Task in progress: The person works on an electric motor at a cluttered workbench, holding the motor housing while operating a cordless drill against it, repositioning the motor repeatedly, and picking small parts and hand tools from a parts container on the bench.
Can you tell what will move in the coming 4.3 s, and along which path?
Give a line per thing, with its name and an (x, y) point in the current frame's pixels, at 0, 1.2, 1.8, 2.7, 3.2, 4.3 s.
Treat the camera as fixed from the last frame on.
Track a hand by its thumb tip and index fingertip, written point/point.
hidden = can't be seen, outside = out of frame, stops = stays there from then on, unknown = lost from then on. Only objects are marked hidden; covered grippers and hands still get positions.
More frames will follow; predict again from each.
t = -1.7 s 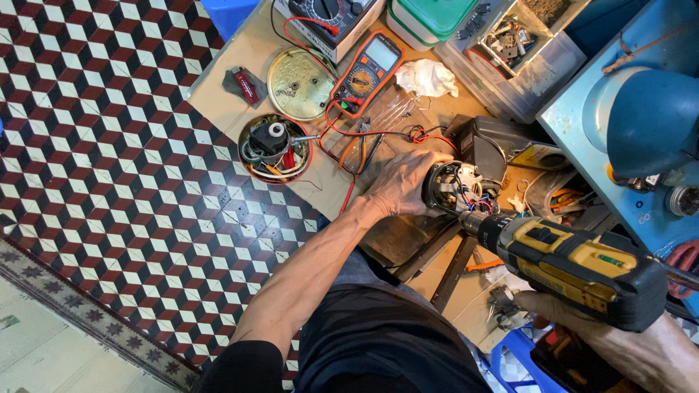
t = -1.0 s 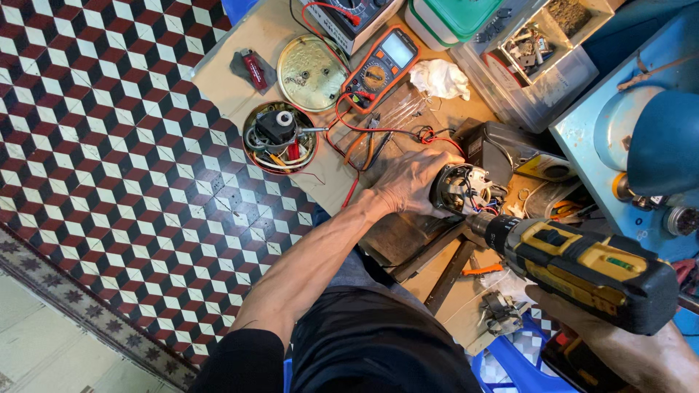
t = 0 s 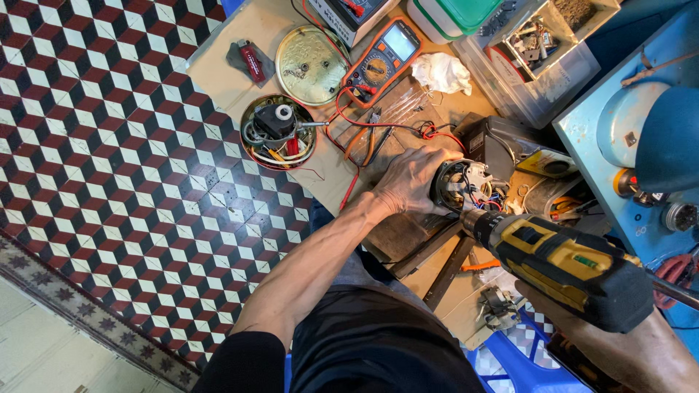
yellow and black cordless drill: (565, 270) (611, 291) (569, 291) (566, 294) (566, 285) (518, 312)
electric motor with wires: (464, 187) (473, 192) (470, 194) (470, 195) (469, 193) (454, 199)
left hand: (451, 211)/(460, 155) (486, 222)/(480, 159) (485, 223)/(479, 171) (486, 220)/(479, 172) (485, 220)/(477, 171) (462, 234)/(452, 164)
right hand: (525, 300)/(532, 279) (550, 304)/(571, 285) (521, 296)/(534, 283) (522, 305)/(532, 302) (524, 295)/(533, 294) (505, 339)/(520, 289)

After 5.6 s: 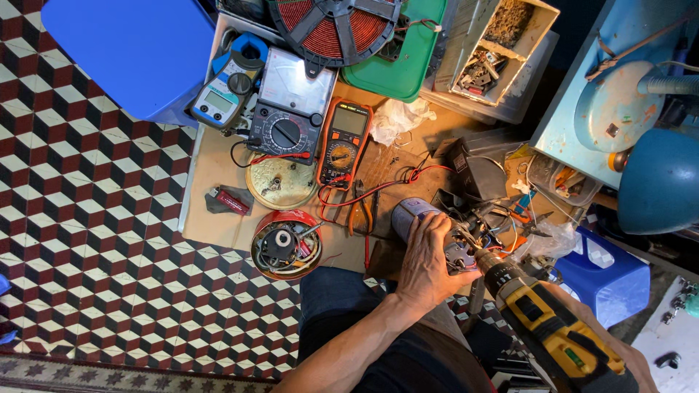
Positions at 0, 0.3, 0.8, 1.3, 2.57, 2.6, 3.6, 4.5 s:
yellow and black cordless drill: (552, 331) (537, 333) (521, 331) (519, 329) (517, 255) stops
electric motor with wires: (457, 253) (455, 253) (450, 252) (449, 251) (455, 256) (454, 257) (488, 270) (497, 264)
left hand: (477, 276)/(447, 218) (475, 278)/(448, 219) (466, 272)/(443, 216) (469, 273)/(446, 220) (451, 288)/(455, 235) (449, 289)/(456, 234) (486, 297)/(498, 243) (481, 303)/(488, 241)
right hand: (542, 350)/(548, 295) (541, 347)/(548, 292) (526, 369)/(511, 280) (555, 344)/(527, 272) (508, 246)/(498, 237) (507, 243)/(494, 236) (499, 274)/(504, 258) (531, 276)/(513, 261)

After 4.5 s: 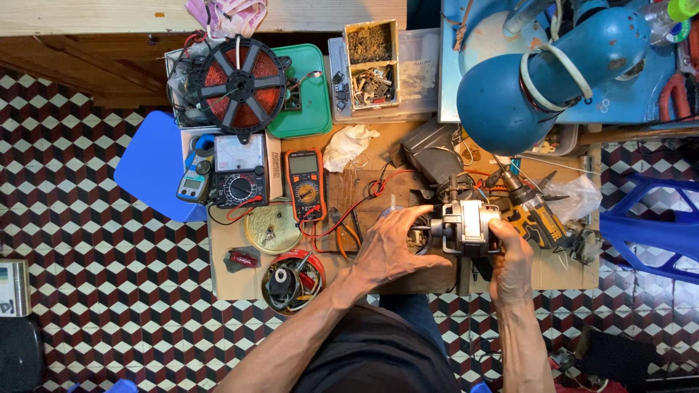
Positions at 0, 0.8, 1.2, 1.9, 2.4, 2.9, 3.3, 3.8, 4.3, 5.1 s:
electric motor with wires: (465, 227) (482, 235) (480, 230) (424, 229) (414, 238) (420, 246) (418, 242) (424, 246) (446, 245) (449, 233)
left hand: (445, 266)/(428, 205) (392, 220)/(397, 200) (408, 203)/(411, 183) (374, 244)/(370, 231) (370, 229)/(379, 222) (381, 224)/(384, 226) (373, 207)/(381, 206) (390, 206)/(389, 211) (407, 200)/(409, 203) (407, 195)/(405, 202)
right hand: (499, 225)/(484, 219) (518, 236)/(501, 223) (520, 231)/(503, 217) (452, 231)/(444, 224) (443, 246)/(433, 227) (442, 262)/(436, 243) (436, 262)/(433, 242) (445, 267)/(442, 239) (454, 260)/(447, 239) (456, 248)/(449, 234)

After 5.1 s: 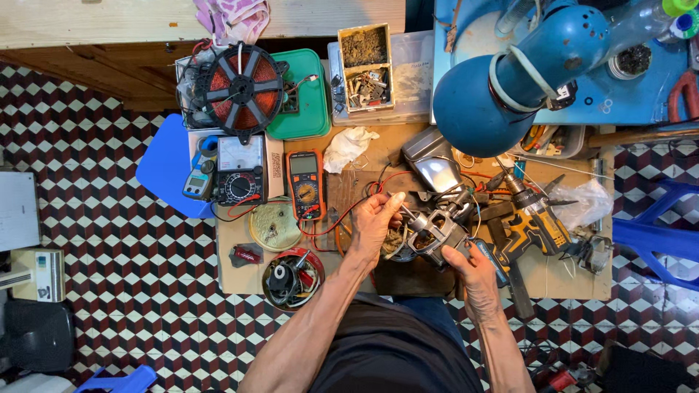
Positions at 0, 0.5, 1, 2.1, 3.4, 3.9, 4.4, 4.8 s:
yellow and black cordless drill: (531, 224) (531, 224) (531, 224) (531, 224) (531, 224) (531, 224) (535, 238) (517, 231)
electric motor with wires: (439, 236) (427, 237) (421, 240) (408, 242) stops
clear plastic tub of hand tools: (550, 140) (550, 140) (550, 140) (550, 140) (533, 141) (538, 154) stops
left hand: (401, 197)/(399, 204) (380, 201)/(384, 206) (371, 209)/(379, 206) (365, 220)/(370, 221) (433, 268)/(427, 255) (535, 273)/(532, 241) (516, 266)/(511, 227) (504, 258)/(492, 225)
right hand: (449, 251)/(446, 238) (432, 250)/(438, 236) (422, 253)/(439, 237) (404, 253)/(438, 235) (554, 147)/(545, 146) (561, 174)/(553, 158) (567, 164)/(564, 152) (529, 190)/(525, 195)

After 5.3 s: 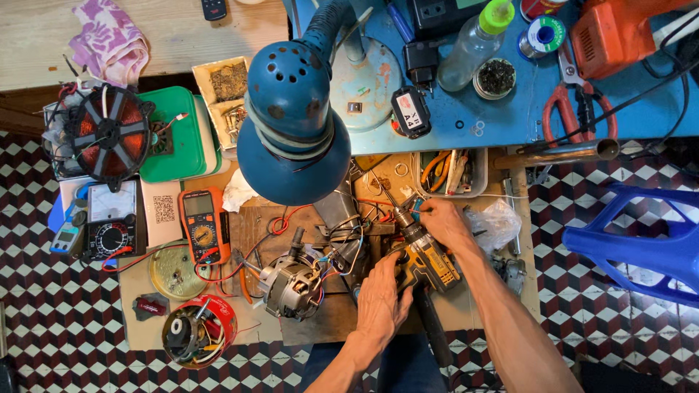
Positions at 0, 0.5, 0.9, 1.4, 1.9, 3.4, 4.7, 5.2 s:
clear plastic tub of hand tools: (451, 172) (451, 172) (451, 172) (451, 172) (457, 171) (469, 213) stops
left hand: (406, 291)/(395, 252) (409, 290)/(396, 253) (403, 288)/(395, 253) (406, 283)/(394, 250) (412, 309)/(408, 267) (409, 299)/(407, 268) (431, 195)/(430, 196) (437, 194)/(436, 196)
right hand: (423, 214)/(423, 213) (443, 208)/(437, 203) (449, 218)/(458, 209) (463, 194)/(459, 197) (477, 183)/(471, 183) (464, 228)/(496, 202) (475, 226)/(476, 226) (473, 226)/(474, 224)

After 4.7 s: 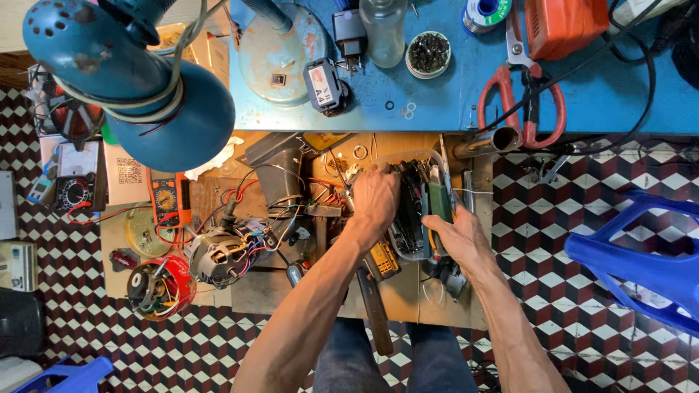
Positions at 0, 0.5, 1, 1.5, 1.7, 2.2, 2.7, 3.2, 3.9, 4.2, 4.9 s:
small thin metal bit: hidden hidden hidden hidden hidden (388, 183) (388, 193) (378, 204) (298, 267) (244, 280) (210, 243)
left hand: (391, 183)/(391, 184) (396, 182)/(396, 185) (390, 175)/(389, 176) (394, 174)/(391, 184) (395, 165)/(395, 176) (381, 189)/(379, 184) (374, 201)/(380, 194) (360, 212)/(373, 209) (283, 273)/(301, 264) (222, 290)/(239, 281) (184, 244)/(202, 239)
right hand: (427, 219)/(432, 219) (426, 219)/(431, 218) (428, 217)/(431, 215) (429, 217)/(432, 216) (427, 216)/(430, 214) (424, 213)/(439, 205) (417, 211)/(443, 203) (398, 206)/(394, 196) (310, 277)/(308, 268) (256, 288)/(257, 278) (219, 252)/(227, 244)

